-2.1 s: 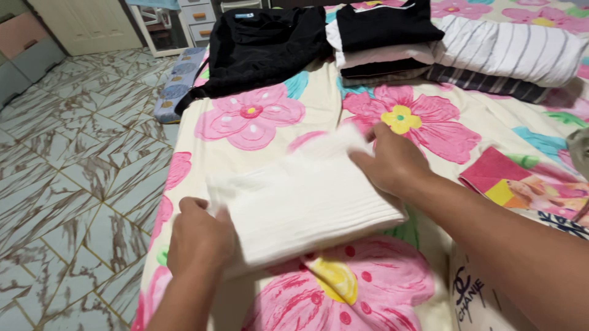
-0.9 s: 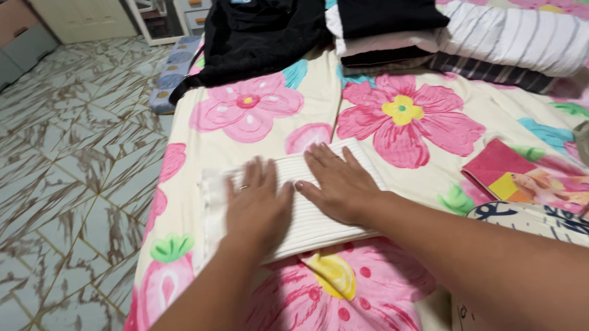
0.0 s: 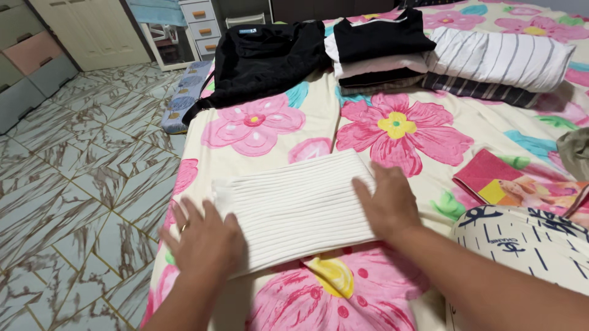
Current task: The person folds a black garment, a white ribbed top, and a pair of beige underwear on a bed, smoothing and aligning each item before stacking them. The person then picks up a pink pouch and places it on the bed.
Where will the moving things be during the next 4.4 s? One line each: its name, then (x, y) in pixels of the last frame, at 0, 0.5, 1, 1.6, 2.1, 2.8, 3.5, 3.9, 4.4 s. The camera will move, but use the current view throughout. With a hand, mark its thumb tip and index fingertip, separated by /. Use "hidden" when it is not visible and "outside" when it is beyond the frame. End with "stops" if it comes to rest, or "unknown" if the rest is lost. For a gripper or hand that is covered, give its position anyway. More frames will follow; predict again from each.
white ribbed top: (296, 211) (292, 216) (269, 213) (263, 215) (274, 221) (272, 217) (263, 198) (277, 236) (282, 243)
left hand: (237, 215)/(214, 197) (310, 158)/(300, 157) (250, 182)/(290, 185) (242, 203)/(238, 212) (276, 197)/(264, 177) (251, 208)/(236, 192) (187, 197)/(243, 203) (250, 239)/(248, 238) (220, 220)/(223, 227)
right hand: (355, 183)/(373, 167) (349, 170)/(344, 163) (281, 154)/(289, 143) (309, 187)/(292, 174) (279, 209)/(288, 174) (278, 205)/(288, 199) (282, 235)/(266, 224) (310, 267)/(313, 225) (326, 210)/(340, 219)

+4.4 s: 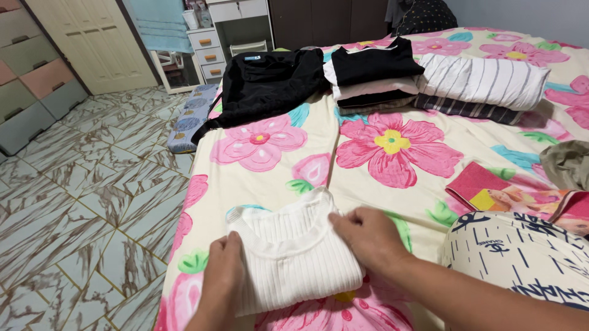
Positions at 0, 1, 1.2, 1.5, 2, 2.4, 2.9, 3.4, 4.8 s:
white ribbed top: (290, 253) (288, 255) (287, 254) (289, 255) (292, 248) (316, 234) (325, 204) (401, 120) (416, 112)
left hand: (232, 230)/(233, 239) (241, 239)/(230, 243) (240, 237)/(231, 247) (253, 245)/(248, 259) (265, 241)/(260, 242) (255, 219)/(267, 235) (281, 202)/(291, 216) (357, 120)/(357, 124) (377, 165)/(383, 175)
right hand: (332, 220)/(345, 230) (305, 269)/(313, 216) (321, 247)/(326, 212) (331, 241)/(342, 209) (316, 232)/(323, 232) (360, 199)/(356, 222) (356, 191)/(348, 190) (429, 111)/(427, 108) (383, 169)/(379, 163)

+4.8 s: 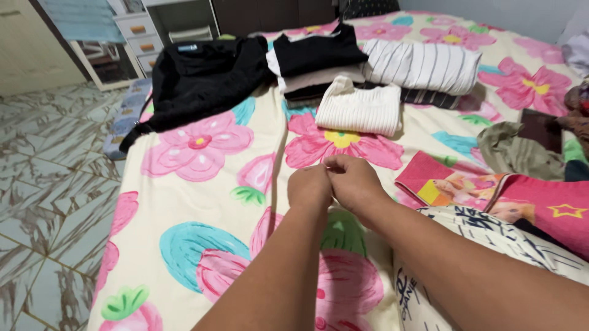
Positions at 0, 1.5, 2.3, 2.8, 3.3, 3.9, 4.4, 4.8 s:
beige underwear: (517, 154) (532, 118) (293, 326) (301, 317) (288, 301) (264, 258) (271, 265) (283, 276)
left hand: (320, 168)/(328, 177) (513, 134)/(489, 135) (266, 285)/(234, 232) (261, 268)/(260, 261) (247, 247)/(245, 263) (244, 233)/(244, 246) (220, 244)/(203, 238) (279, 275)/(262, 232)
right hand: (326, 173)/(321, 166) (515, 139)/(527, 144) (262, 238)/(267, 245) (285, 282)/(290, 255) (289, 228)/(297, 236) (297, 221)/(296, 220) (318, 197)/(320, 194) (292, 231)/(294, 228)

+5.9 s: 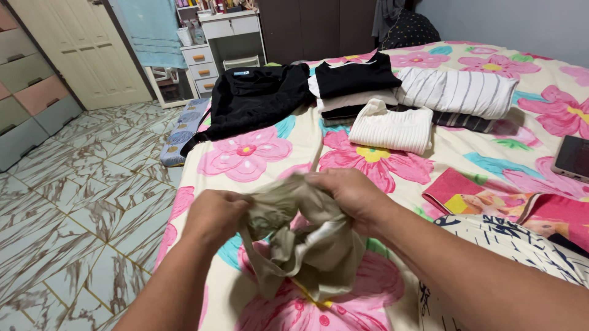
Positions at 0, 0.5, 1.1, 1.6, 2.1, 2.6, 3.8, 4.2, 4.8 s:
beige underwear: (302, 237) (283, 229) (272, 269) (286, 274) (283, 273) (276, 223) (331, 191) (300, 167) (317, 193)
left hand: (245, 204)/(248, 204) (206, 213)/(209, 218) (203, 233)/(212, 229) (280, 226)/(286, 205) (293, 232)/(286, 235) (244, 171)/(255, 183) (306, 170)/(311, 149) (205, 195)/(209, 190) (320, 218)/(317, 194)
right hand: (312, 187)/(307, 192) (357, 189)/(354, 185) (330, 220)/(326, 220) (309, 234)/(318, 232) (309, 216)/(308, 217) (304, 175)/(306, 165) (297, 100)/(282, 104) (354, 87)/(344, 84) (343, 136)/(345, 128)

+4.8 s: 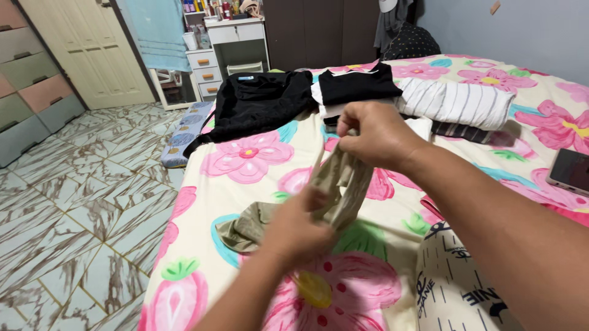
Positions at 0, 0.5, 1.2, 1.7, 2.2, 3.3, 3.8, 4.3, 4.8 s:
beige underwear: (318, 198) (319, 209) (252, 192) (261, 225) (275, 266) (289, 281) (288, 222) (283, 158) (258, 251)
left hand: (320, 222)/(317, 199) (247, 244)/(240, 240) (178, 113)/(196, 137) (255, 155)/(259, 173) (186, 247)/(181, 262) (210, 287)/(209, 288) (171, 188)/(175, 197) (83, 105)/(107, 114) (241, 139)/(242, 156)
right hand: (344, 143)/(345, 135) (392, 142)/(390, 140) (401, 110)/(415, 126) (293, 195)/(283, 200) (389, 186)/(400, 198) (362, 199)/(366, 201) (393, 159)/(391, 152) (439, 53)/(418, 63) (352, 202)/(367, 201)

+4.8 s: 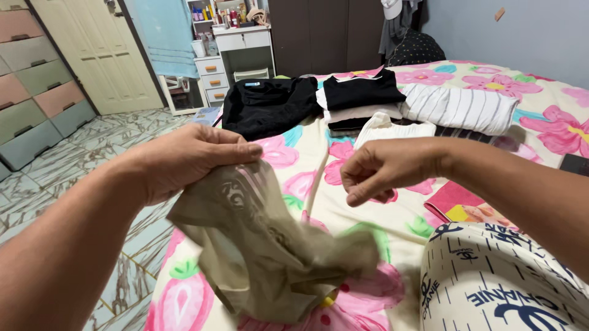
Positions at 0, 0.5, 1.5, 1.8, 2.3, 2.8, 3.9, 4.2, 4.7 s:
beige underwear: (262, 248) (268, 220) (235, 185) (256, 183) (302, 263) (306, 272) (312, 284) stops
left hand: (247, 142)/(248, 158) (258, 119)/(255, 134) (83, 117)/(96, 134) (123, 166)/(119, 162) (218, 226)/(214, 223) (218, 256)/(223, 250) (264, 256)/(264, 247) (268, 273)/(264, 269) (267, 268)/(267, 260)
right hand: (352, 203)/(366, 202) (296, 171)/(290, 176) (409, 97)/(400, 108) (427, 79)/(426, 87) (356, 182)/(354, 177) (372, 207)/(366, 204) (346, 229)/(339, 224) (360, 243)/(355, 240) (352, 246)/(341, 241)

